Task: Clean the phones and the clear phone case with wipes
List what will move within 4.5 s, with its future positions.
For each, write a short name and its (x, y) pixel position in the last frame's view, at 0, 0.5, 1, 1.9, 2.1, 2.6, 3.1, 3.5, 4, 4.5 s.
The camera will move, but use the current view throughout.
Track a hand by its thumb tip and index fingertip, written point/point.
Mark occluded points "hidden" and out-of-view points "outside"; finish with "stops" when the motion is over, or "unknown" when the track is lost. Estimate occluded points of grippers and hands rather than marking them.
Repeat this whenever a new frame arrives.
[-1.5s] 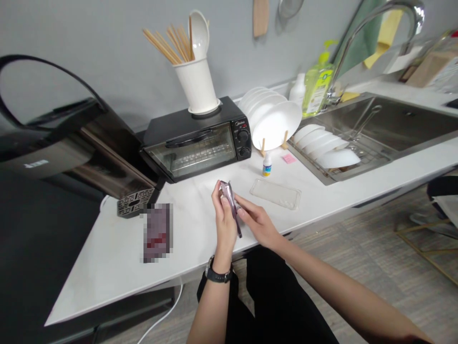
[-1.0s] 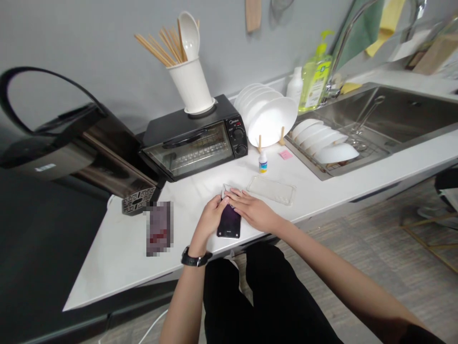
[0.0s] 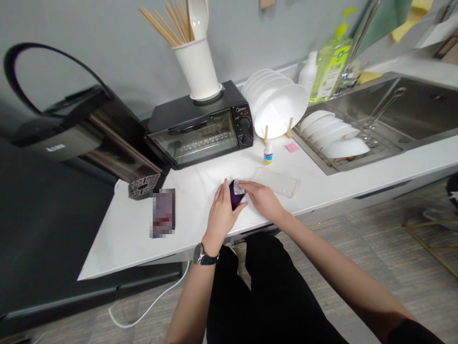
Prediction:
white wipe: (239, 187) (220, 205) (216, 205) (220, 207) (234, 184) (220, 191) (216, 195) (216, 198) (221, 203) (233, 192)
left hand: (242, 202)/(227, 179) (227, 219)/(205, 196) stops
right hand: (250, 192)/(235, 187) (229, 219)/(214, 213) (221, 225)/(212, 209) (223, 228)/(215, 213) (230, 211)/(224, 197) (224, 214)/(220, 198) (221, 221)/(213, 206) (223, 223)/(215, 208) (227, 222)/(217, 210) (232, 214)/(222, 203)

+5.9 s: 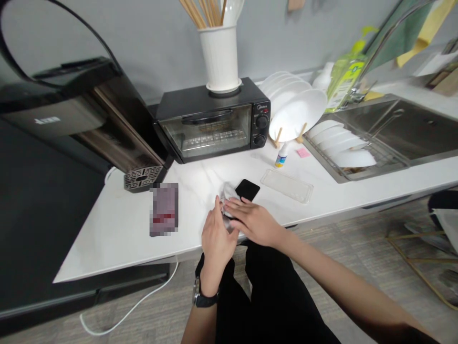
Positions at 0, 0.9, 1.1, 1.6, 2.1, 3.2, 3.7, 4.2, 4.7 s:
purple smartphone with black screen: (240, 198) (242, 199) (242, 198) (255, 200) (255, 202) (266, 199) (253, 198) stops
white wipe: (229, 197) (314, 227) (316, 202) (283, 194) (282, 195) (285, 193) (277, 187) (242, 192) (239, 203)
clear phone case: (286, 185) (286, 185) (290, 184) (270, 194) hidden hidden hidden hidden hidden
left hand: (233, 220)/(217, 195) (245, 214)/(229, 188) (241, 208)/(232, 185) (248, 211)/(254, 195) (250, 214)/(258, 201) (259, 213)/(265, 197) (248, 217)/(233, 182) stops
right hand: (237, 223)/(228, 209) (326, 208)/(312, 207) (309, 199)/(315, 186) (279, 208)/(272, 183) (274, 209)/(265, 188) (276, 208)/(268, 186) (277, 192)/(275, 176) (244, 222)/(242, 198) (243, 230)/(239, 206)

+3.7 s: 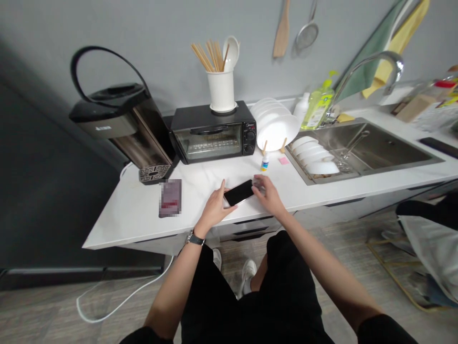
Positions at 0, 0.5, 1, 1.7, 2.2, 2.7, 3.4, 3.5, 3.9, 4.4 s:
white wipe: (258, 184) (232, 187) (229, 196) (244, 184) (232, 189) (230, 190) (250, 185) stops
right hand: (257, 188)/(257, 177) (231, 210)/(232, 193) (231, 215)/(229, 198) (236, 204)/(239, 190) (231, 210)/(233, 193) (230, 214)/(231, 195) (242, 206)/(243, 189) (237, 203)/(240, 187) stops

